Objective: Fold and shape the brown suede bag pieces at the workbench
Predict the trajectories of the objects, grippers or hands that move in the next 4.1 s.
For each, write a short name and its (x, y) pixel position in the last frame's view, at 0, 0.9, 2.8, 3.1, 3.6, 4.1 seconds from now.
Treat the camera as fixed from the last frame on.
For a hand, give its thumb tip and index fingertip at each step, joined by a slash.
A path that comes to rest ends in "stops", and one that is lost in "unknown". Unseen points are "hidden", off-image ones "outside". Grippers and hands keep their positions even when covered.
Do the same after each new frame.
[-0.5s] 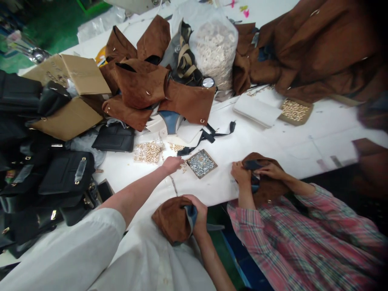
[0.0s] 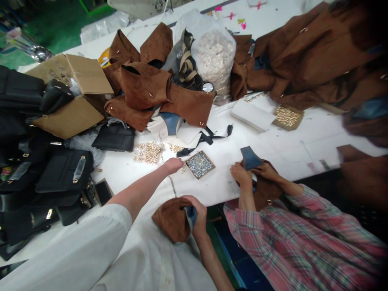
brown suede bag piece: (173, 219) (166, 258) (174, 204) (166, 217) (159, 212) (163, 209)
right hand: (185, 205)/(182, 200) (177, 229)/(169, 225) (175, 198)/(180, 193) unknown

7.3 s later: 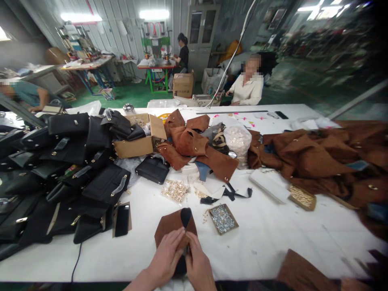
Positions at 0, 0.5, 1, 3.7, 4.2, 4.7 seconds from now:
brown suede bag piece: (175, 231) (178, 233) (170, 243) hidden (200, 204) (151, 244)
brown suede bag piece: (219, 163) (219, 163) (219, 163) (226, 159) (233, 166) (189, 240)
left hand: (180, 249)/(185, 232) (171, 237)/(174, 223) (187, 255)/(191, 237) unknown

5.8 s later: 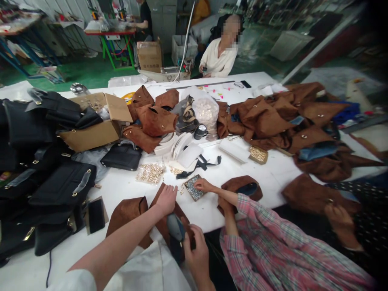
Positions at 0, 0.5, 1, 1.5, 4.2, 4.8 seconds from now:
brown suede bag piece: (129, 220) (129, 220) (129, 220) (120, 229) (109, 222) (109, 222)
brown suede bag piece: (172, 224) (178, 222) (163, 224) (155, 228) (133, 211) (140, 220)
brown suede bag piece: (158, 121) (158, 121) (158, 121) (158, 121) (163, 157) (178, 212)
left hand: (175, 203)/(178, 187) (160, 201)/(164, 189) (168, 223)/(173, 215) (122, 257)/(116, 228) (123, 208)/(130, 207) (125, 224)/(137, 214)
right hand: (189, 236)/(189, 229) (203, 230)/(200, 225) (173, 226)/(176, 214) (164, 228)/(166, 223) (152, 144)/(156, 145) (162, 222)/(164, 236)

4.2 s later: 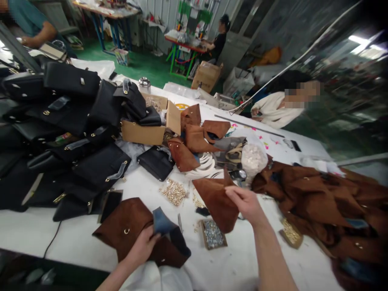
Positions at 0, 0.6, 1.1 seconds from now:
brown suede bag piece: (168, 243) (169, 256) (174, 257)
brown suede bag piece: (218, 202) (206, 267) (209, 272)
left hand: (159, 234)/(165, 235) (154, 252)/(167, 247) (169, 262)/(181, 262)
right hand: (226, 193)/(227, 193) (188, 272)/(184, 289) (191, 265)/(192, 267)

